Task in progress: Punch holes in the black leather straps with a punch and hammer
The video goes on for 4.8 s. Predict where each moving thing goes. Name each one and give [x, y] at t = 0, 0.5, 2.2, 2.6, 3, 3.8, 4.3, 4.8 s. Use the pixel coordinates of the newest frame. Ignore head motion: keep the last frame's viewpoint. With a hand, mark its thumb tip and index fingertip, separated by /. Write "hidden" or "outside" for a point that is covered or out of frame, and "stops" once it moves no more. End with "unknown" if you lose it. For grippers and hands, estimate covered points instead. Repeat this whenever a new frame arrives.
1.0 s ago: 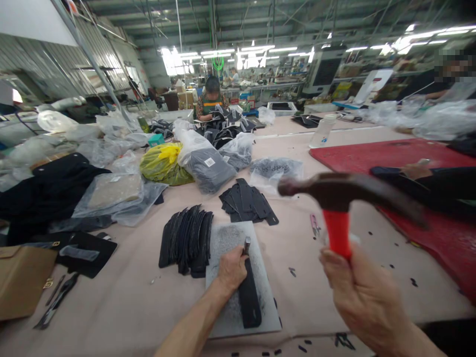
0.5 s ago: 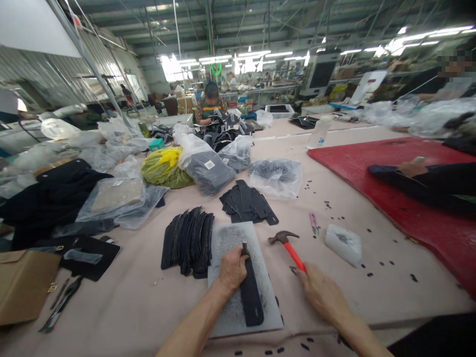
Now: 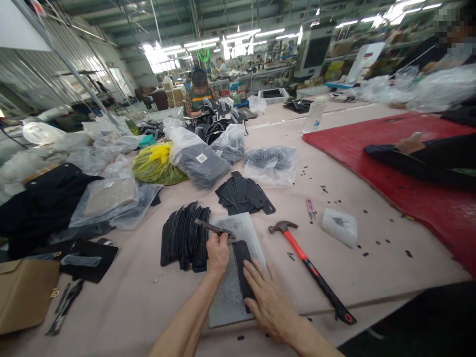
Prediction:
metal hole punch: [215, 229] [230, 251] [232, 252] [218, 253] [222, 251] [222, 248] [223, 252] [228, 255]
black leather strap: [245, 273] [245, 274] [242, 276] [238, 267] [233, 245] [234, 241] stops
left hand: [226, 234]/[229, 235] [233, 257]/[238, 251] [233, 258]/[238, 253] [226, 258]/[231, 254] [230, 259]/[236, 255] [233, 254]/[239, 250] [234, 256]/[239, 252] [233, 258]/[240, 253]
right hand: [253, 301]/[241, 271] [251, 265]/[243, 253] unknown

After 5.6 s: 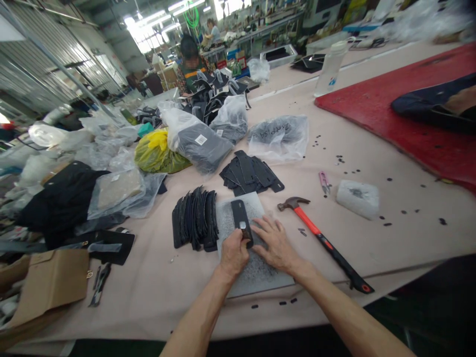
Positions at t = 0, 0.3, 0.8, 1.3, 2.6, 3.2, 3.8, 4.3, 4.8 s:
red-handled claw hammer: [318, 234] [316, 234] [311, 223] [332, 222] [304, 234] stops
metal hole punch: [243, 231] [245, 233] [245, 233] [245, 231] [239, 234] [227, 230] stops
left hand: [243, 240]/[249, 234] [243, 241]/[248, 237] [242, 241]/[246, 241] [242, 241]/[245, 241] [239, 236]/[244, 231] [231, 237]/[237, 232] stops
right hand: [258, 244]/[252, 227] [315, 236]/[317, 230] [304, 225]/[306, 236] [301, 249]/[310, 258] [250, 247]/[243, 231] [251, 247]/[245, 241] [250, 248]/[245, 243] [284, 283]/[280, 284] unknown

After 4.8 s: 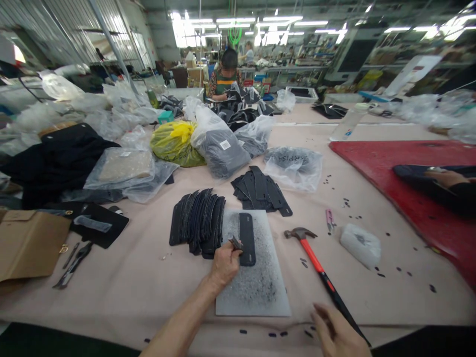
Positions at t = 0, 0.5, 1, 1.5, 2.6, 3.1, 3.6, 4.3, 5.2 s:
metal hole punch: [236, 243] [231, 251] [226, 252] [231, 255] [234, 253] [232, 254] [228, 250] [236, 230] [229, 235]
black leather strap: [247, 239] [242, 239] [239, 239] [265, 192] [276, 196] stops
black leather strap: hidden hidden hidden hidden hidden [245, 233] [263, 273] [263, 274] [268, 272]
left hand: [237, 249]/[242, 244] [231, 258]/[238, 251] [227, 257]/[234, 250] [230, 258]/[236, 255] [231, 259]/[236, 257] [230, 258]/[236, 254] [231, 255]/[236, 250] [245, 237]/[247, 236] [238, 240]/[239, 238]

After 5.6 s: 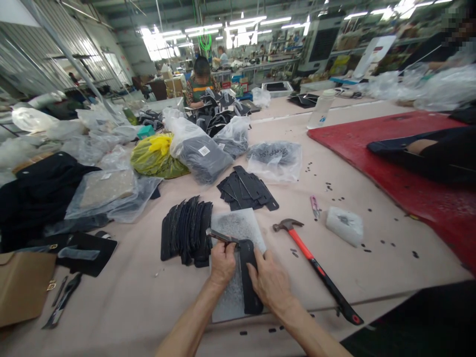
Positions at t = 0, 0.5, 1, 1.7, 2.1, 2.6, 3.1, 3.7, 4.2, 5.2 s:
red-handled claw hammer: [309, 258] [309, 258] [309, 258] [309, 258] [309, 258] [308, 260] [343, 237] [321, 254] [317, 256] [308, 256]
metal hole punch: [222, 237] [238, 240] [239, 237] [241, 239] [247, 240] [252, 240] [251, 238] [251, 240] [249, 238] [227, 239]
left hand: [232, 241]/[236, 239] [244, 243]/[250, 241] [245, 242]/[250, 240] [246, 243]/[252, 240] [247, 245]/[252, 241] [246, 248]/[252, 246] [246, 247]/[250, 247] [246, 247]/[250, 247] [246, 247]/[250, 248] [234, 246]/[239, 245]
right hand: [252, 265]/[253, 251] [255, 280]/[250, 257] [255, 277]/[251, 256] [255, 277]/[251, 256] [264, 276]/[259, 256] [314, 274]/[314, 271] [321, 250]/[322, 257] [318, 266]/[331, 275] [314, 262]/[323, 277] [250, 277]/[243, 249]

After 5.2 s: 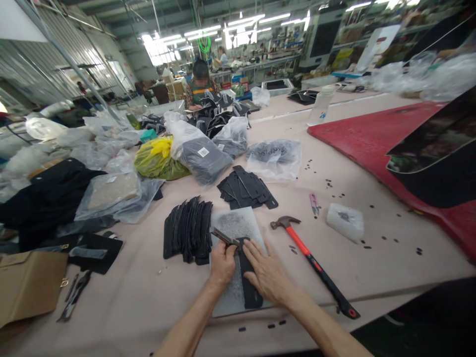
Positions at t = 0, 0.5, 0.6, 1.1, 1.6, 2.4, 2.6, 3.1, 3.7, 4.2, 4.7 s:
metal hole punch: [225, 238] [220, 248] [224, 245] [230, 239] [226, 234] [232, 239] [232, 238] [235, 243] [242, 241] stops
black leather strap: [249, 273] [246, 254] [244, 235] [240, 228] stops
left hand: [233, 245]/[237, 244] [228, 254]/[234, 251] [231, 251]/[237, 248] [237, 244]/[243, 241] [238, 241]/[243, 239] [240, 245]/[245, 240] [240, 244]/[245, 240] [241, 245]/[246, 241] [242, 247]/[248, 242] [242, 248]/[247, 246] [241, 248]/[246, 248]
right hand: [248, 274]/[241, 248] [250, 277]/[241, 254] [248, 261]/[240, 241] [251, 256]/[247, 239] [253, 255]/[249, 232] [254, 254]/[249, 233] [254, 254]/[249, 233] [254, 255]/[249, 233] [254, 255]/[248, 234] [310, 255]/[313, 248] [297, 246]/[301, 252]

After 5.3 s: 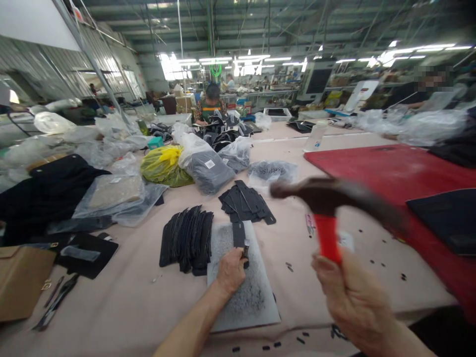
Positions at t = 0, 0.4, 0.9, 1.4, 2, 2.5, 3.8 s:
red-handled claw hammer: [332, 258] [298, 261] [300, 268] stops
metal hole punch: [245, 251] [246, 254] [241, 251] [219, 238] [216, 249] [226, 257] [225, 271]
black leather strap: [239, 238] [239, 238] [239, 238] [240, 243] [244, 242] [250, 205] [255, 208]
left hand: [241, 261]/[245, 261] [241, 260]/[245, 261] [242, 259]/[246, 255] [232, 245]/[235, 244] [223, 251]/[227, 249] [227, 266]/[233, 261] [225, 277]/[232, 271]
right hand: [314, 265]/[317, 275] [308, 263]/[312, 275] [291, 267]/[288, 260] [252, 269]/[246, 254] [244, 251]/[250, 235] [249, 210]/[255, 206] [243, 217]/[241, 216]

